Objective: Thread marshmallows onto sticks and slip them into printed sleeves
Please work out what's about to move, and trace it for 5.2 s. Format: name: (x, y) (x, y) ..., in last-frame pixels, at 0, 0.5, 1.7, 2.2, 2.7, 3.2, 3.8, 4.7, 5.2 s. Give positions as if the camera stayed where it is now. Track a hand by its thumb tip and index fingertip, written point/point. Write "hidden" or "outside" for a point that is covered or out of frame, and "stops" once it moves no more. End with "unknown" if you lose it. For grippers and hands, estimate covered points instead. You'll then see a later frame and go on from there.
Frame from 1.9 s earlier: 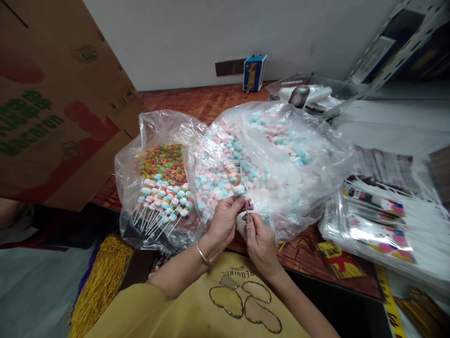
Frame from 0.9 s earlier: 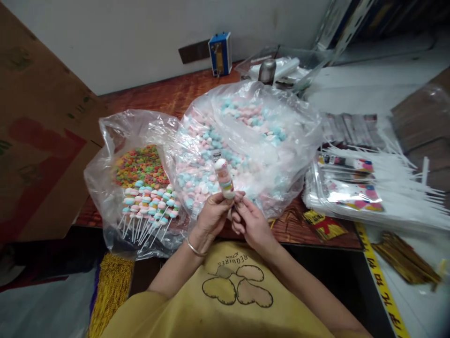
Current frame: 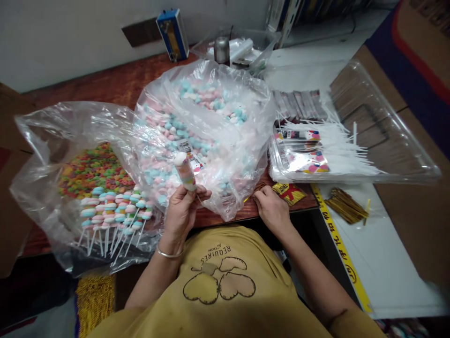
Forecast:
marshmallow skewer in printed sleeve: (186, 172) (211, 174) (228, 176) (220, 170) (218, 164) (220, 160) (213, 157) (208, 200) (197, 219)
gold twist tie: (250, 196) (238, 180) (212, 179) (208, 179) (212, 182) (213, 180) (211, 178) hidden hidden
left hand: (195, 189)/(196, 191) (191, 189)/(201, 184) (206, 183)/(211, 183) (203, 184)/(209, 178) (213, 180)/(213, 187) (213, 181)/(218, 187) (211, 177)/(219, 183) (184, 186)/(183, 173) (195, 197)/(210, 200)
right hand: (258, 197)/(255, 200) (242, 185)/(242, 186) (216, 187)/(217, 193) (212, 188)/(212, 191) (216, 183)/(218, 180) (217, 183)/(217, 189) (213, 182)/(210, 181) (219, 186)/(222, 190) (209, 192)/(211, 199)

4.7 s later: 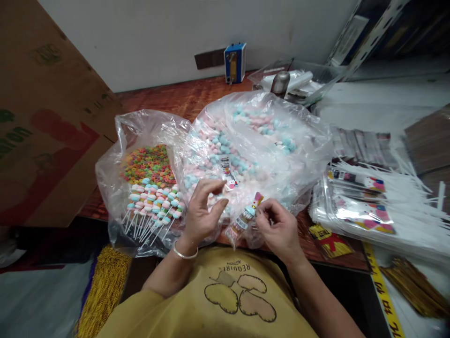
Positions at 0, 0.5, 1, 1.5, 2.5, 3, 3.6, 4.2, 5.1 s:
marshmallow skewer in printed sleeve: (243, 222) (230, 237) (193, 252) hidden hidden hidden hidden hidden hidden
clear printed sleeve: (228, 172) (228, 172) (228, 172) (228, 172) (232, 167) (230, 188) (222, 194) (221, 195) (140, 210)
left hand: (228, 204)/(232, 192) (232, 215)/(246, 223) (176, 228)/(190, 227) unknown
right hand: (257, 211)/(259, 216) (246, 215)/(247, 222) (188, 222)/(190, 225) (161, 283)/(163, 285) (233, 175)/(239, 181) (243, 189)/(242, 194) (233, 200)/(233, 192) (232, 196)/(236, 208) (193, 213)/(190, 213)

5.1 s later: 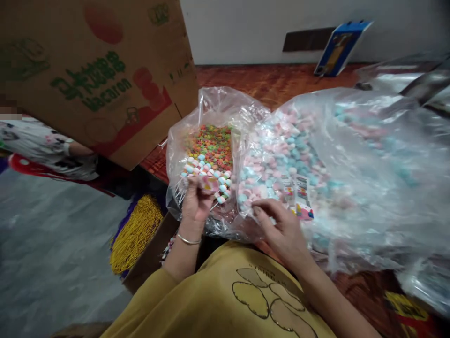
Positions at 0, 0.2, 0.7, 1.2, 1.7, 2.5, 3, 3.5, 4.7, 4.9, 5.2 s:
clear printed sleeve: (204, 184) (168, 191) (177, 190) (211, 184) (215, 181) (227, 190) (233, 189) (240, 186) (256, 186) (259, 190) (268, 194)
pastel marshmallow skewer: hidden (219, 193) (219, 188) (247, 199) (259, 205) (266, 213) (264, 210) (259, 208) (265, 204) (268, 206) (273, 201)
left hand: (196, 173)/(200, 184) (152, 183)/(163, 192) (164, 183)/(172, 191) (200, 177)/(204, 186) (214, 180)/(214, 187) (231, 183)/(225, 189) (243, 185)/(233, 190) (249, 179)/(247, 175) (261, 172)/(264, 183) (266, 173)/(267, 185) (277, 183)/(277, 194)
right hand: (257, 210)/(251, 208) (213, 207)/(209, 204) (205, 193)/(212, 201) (266, 226)/(258, 221) (287, 237)/(278, 232) (297, 242)/(291, 242) (293, 240)/(287, 238) (283, 232)/(273, 233) (276, 231)/(275, 239) (279, 233)/(274, 231) (284, 221)/(278, 227)

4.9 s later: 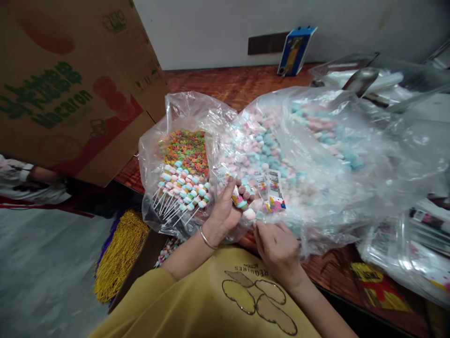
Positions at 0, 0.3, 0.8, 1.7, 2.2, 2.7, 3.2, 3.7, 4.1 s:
clear printed sleeve: (233, 190) (241, 193) (252, 194) (258, 185) (276, 192) (269, 192) (273, 197) (268, 209) (284, 206)
pastel marshmallow skewer: (243, 204) (245, 199) (252, 194) (258, 185) (275, 190) (269, 192) (273, 197) (268, 209) (284, 206)
gold twist tie: hidden hidden hidden hidden hidden hidden hidden (327, 266) (350, 272)
left hand: (235, 173)/(239, 184) (245, 181)/(249, 192) (251, 191)/(257, 187) (273, 199)/(272, 201) (282, 209)/(289, 209) (286, 215)/(285, 210) (284, 221)/(275, 223) (276, 226)/(272, 222) (284, 225)/(277, 224)
right hand: (254, 229)/(250, 227) (257, 217)/(254, 223) (260, 216)/(253, 223) (265, 215)/(256, 213) (285, 216)/(279, 223) (282, 218)/(275, 224) (285, 243)/(281, 247) (334, 285)/(332, 288) (349, 272)/(346, 275)

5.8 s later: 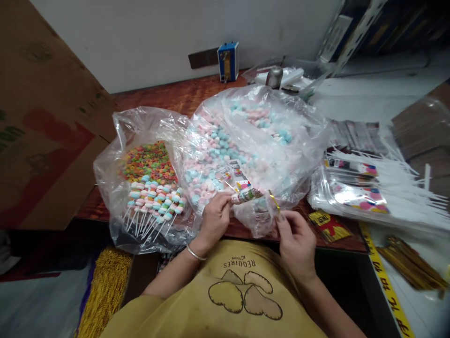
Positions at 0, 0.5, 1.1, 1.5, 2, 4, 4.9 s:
clear printed sleeve: (247, 195) (263, 198) (259, 188) (262, 191) (253, 182) (94, 256) hidden
pastel marshmallow skewer: (247, 195) (263, 198) (259, 188) (262, 191) (253, 182) (91, 253) hidden
gold twist tie: (275, 202) (243, 194) (247, 199) (249, 202) (245, 196) hidden hidden
left hand: (232, 203)/(239, 205) (240, 205)/(245, 205) (248, 201)/(246, 203) (246, 204)/(252, 201) (245, 200)/(250, 204) (91, 235)/(96, 227) (214, 193)/(221, 192)
right hand: (271, 217)/(271, 221) (248, 209)/(249, 219) (249, 205)/(249, 212) (254, 203)/(251, 206) (248, 204)/(247, 198) (123, 272)/(115, 277) (244, 183)/(250, 178)

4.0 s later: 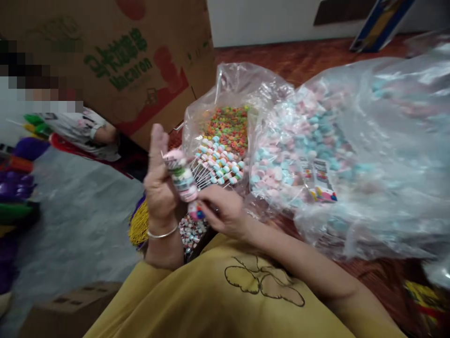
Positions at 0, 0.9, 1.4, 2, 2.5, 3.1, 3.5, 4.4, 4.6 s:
clear printed sleeve: (321, 181) (322, 179) (329, 179) (318, 185) (319, 195) (312, 191) (310, 182) (310, 190) (306, 188)
left hand: (185, 162)/(188, 158) (300, 183)/(308, 186) (317, 195)/(320, 191) (330, 188)/(318, 186) (331, 192)/(317, 193) (323, 189)/(307, 195) (308, 180)/(297, 175) (320, 188)/(305, 191) (313, 183)/(297, 189)
right hand: (198, 203)/(190, 202) (325, 191)/(338, 188) (357, 187)/(345, 182) (346, 198)/(344, 190) (337, 202)/(335, 210) (341, 198)/(327, 208) (330, 204)/(328, 205) (335, 199)/(342, 225) (357, 203)/(341, 214)

